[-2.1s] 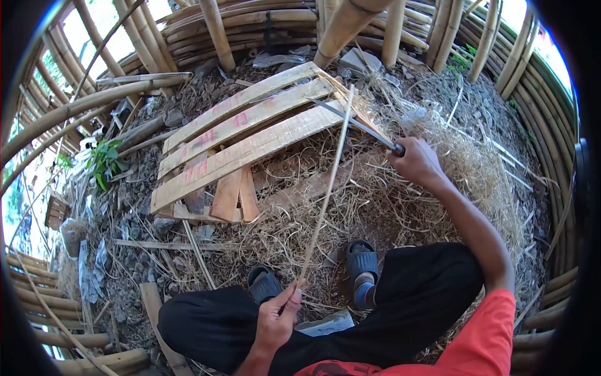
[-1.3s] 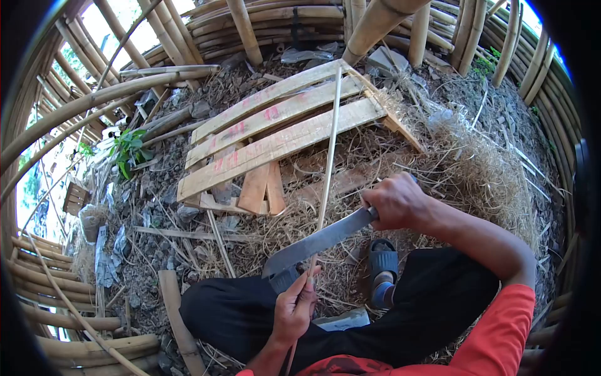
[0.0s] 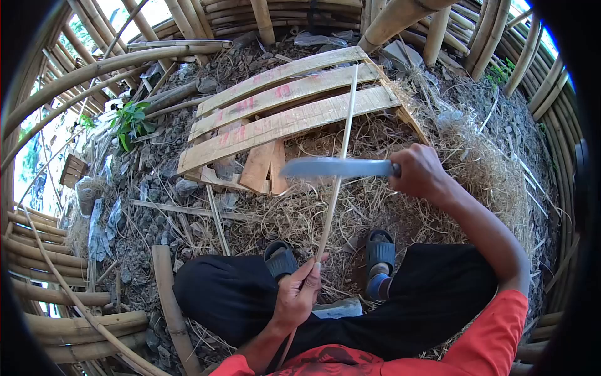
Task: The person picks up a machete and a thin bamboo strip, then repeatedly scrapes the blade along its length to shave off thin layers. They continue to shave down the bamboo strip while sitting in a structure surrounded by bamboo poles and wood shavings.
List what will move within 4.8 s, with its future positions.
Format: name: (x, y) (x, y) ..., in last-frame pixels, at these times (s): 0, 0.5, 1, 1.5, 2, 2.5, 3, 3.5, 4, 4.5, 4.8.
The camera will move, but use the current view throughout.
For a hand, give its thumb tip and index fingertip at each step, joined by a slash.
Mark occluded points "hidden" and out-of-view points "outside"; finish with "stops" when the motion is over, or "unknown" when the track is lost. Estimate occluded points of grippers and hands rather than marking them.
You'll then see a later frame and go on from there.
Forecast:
machete: (346, 167) (386, 137) (353, 187) (373, 149) (369, 149) (395, 130) (399, 124) (397, 118) (334, 190) (308, 230) (312, 218)
thin bamboo strip: (334, 196) (359, 191) (352, 192) (355, 185) (358, 188) (360, 191) (365, 189) (362, 181) (341, 171) stops
left hand: (318, 270)/(324, 254) (329, 277)/(336, 262) (324, 274)/(329, 258) (327, 275)/(334, 262) (328, 279)/(330, 262) (330, 278)/(335, 261) (329, 281)/(332, 262) (327, 281)/(329, 263) (319, 272)/(314, 249) (313, 268)/(312, 246) (315, 271)/(316, 251)
right hand: (395, 172)/(395, 170) (420, 164)/(419, 164) (404, 182)/(406, 182) (417, 167)/(415, 169) (414, 163)/(417, 165) (422, 160)/(427, 165) (428, 153)/(434, 158) (424, 147)/(428, 150) (390, 201)/(386, 186) (367, 243)/(361, 217) (363, 225)/(375, 207)

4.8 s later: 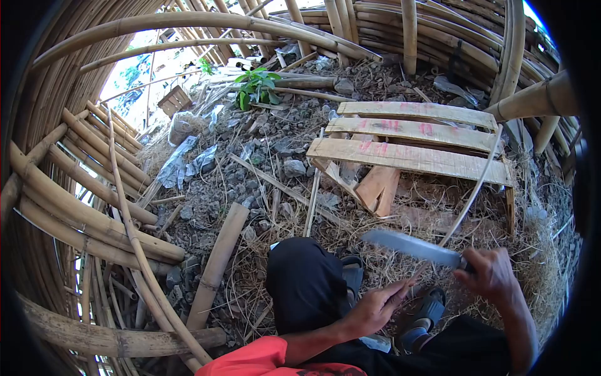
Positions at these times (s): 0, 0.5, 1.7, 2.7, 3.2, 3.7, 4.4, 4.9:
machete: (423, 250) (465, 216) (495, 195) (456, 256) (485, 204) (480, 206) (437, 250) (479, 199)
thin bamboo strip: (459, 221) (460, 227) (460, 237) (460, 236) (461, 239) (461, 239) (458, 230) (462, 236)
left hand: (403, 295)/(411, 279) (403, 299)/(408, 289) (406, 304)/(409, 299) (409, 299)/(412, 306) (409, 301)/(406, 315) (410, 299)/(407, 314) (414, 289)/(411, 305) (415, 296)/(412, 310)
right hand: (457, 273)/(471, 262) (487, 247)/(496, 244) (503, 230)/(508, 239) (478, 274)/(495, 270) (498, 241)/(503, 246) (496, 240)/(501, 243) (466, 268)/(488, 262) (492, 238)/(499, 243)

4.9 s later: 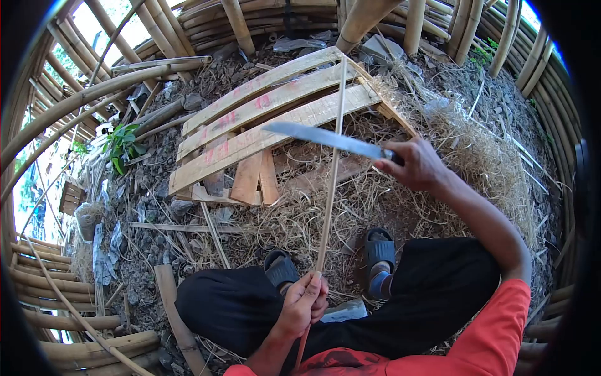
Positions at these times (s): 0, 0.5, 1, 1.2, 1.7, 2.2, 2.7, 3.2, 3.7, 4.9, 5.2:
machete: (334, 140) (318, 229) (315, 218) (306, 255) (343, 139) (355, 109) (381, 108) (388, 67) (323, 75) (278, 222) (279, 250)
thin bamboo strip: (332, 190) (328, 188) (332, 188) (331, 187) (340, 192) (343, 189) (350, 192) (314, 179) (338, 186) (299, 183) (304, 181)
left hand: (314, 277)/(324, 290) (312, 275)/(322, 288) (315, 273)/(325, 286) (311, 275)/(323, 289) (317, 280)/(325, 294) (321, 282)/(329, 298) (328, 283)/(336, 297) (302, 262)/(319, 265) (337, 253)/(342, 238) (293, 252)/(302, 254) (298, 251)/(309, 254)
right hand: (373, 170)/(391, 166) (362, 223)/(387, 199) (363, 219)/(386, 202) (350, 247)/(376, 218) (380, 154)/(401, 159) (389, 134)/(402, 142) (393, 121)/(407, 137) (398, 122)/(404, 131) (337, 162)/(344, 175) (348, 215)/(353, 207) (346, 230)/(349, 221)

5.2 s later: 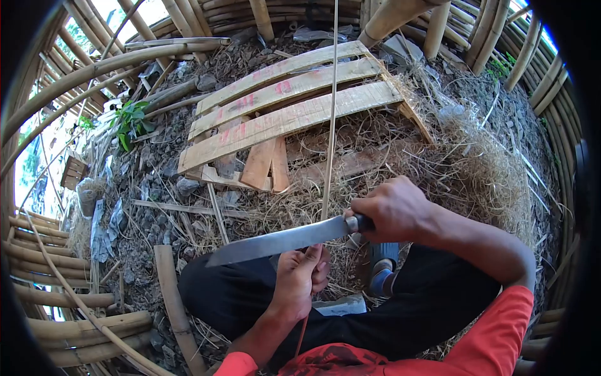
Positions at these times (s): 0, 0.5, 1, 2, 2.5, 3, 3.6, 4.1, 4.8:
machete: (295, 238) (300, 227) (307, 199) (308, 202) (316, 204) (323, 193) (331, 229) (362, 125) (346, 131)
thin bamboo strip: (329, 169) (328, 168) (323, 167) (335, 169) (340, 165) (338, 168) (349, 163) (335, 161) (341, 171)
left hand: (317, 240)/(326, 243) (318, 238)/(326, 238) (313, 242)/(319, 241) (323, 244)/(331, 243) (324, 247)/(331, 246) (323, 248)/(331, 247) (327, 254)/(333, 254) (323, 250)/(326, 249) (327, 253)/(327, 249)
right hand: (364, 223)/(368, 214) (368, 213)/(372, 204) (374, 185)/(378, 183) (381, 199)/(384, 191) (380, 191)/(384, 186) (385, 180)/(388, 175) (391, 197)/(393, 199) (407, 159)/(411, 158) (395, 161)/(398, 164)

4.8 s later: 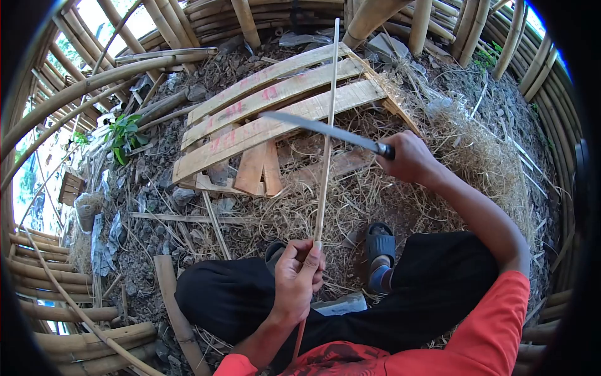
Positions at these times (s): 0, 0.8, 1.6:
machete: (331, 131) (324, 164) (389, 93)
thin bamboo strip: (326, 169) (329, 173) (357, 181)
left hand: (318, 249)/(317, 246) (322, 250)/(319, 248) (337, 271)/(333, 269)
right hand: (381, 157)/(384, 159) (383, 161)/(385, 164) (411, 131)/(417, 139)

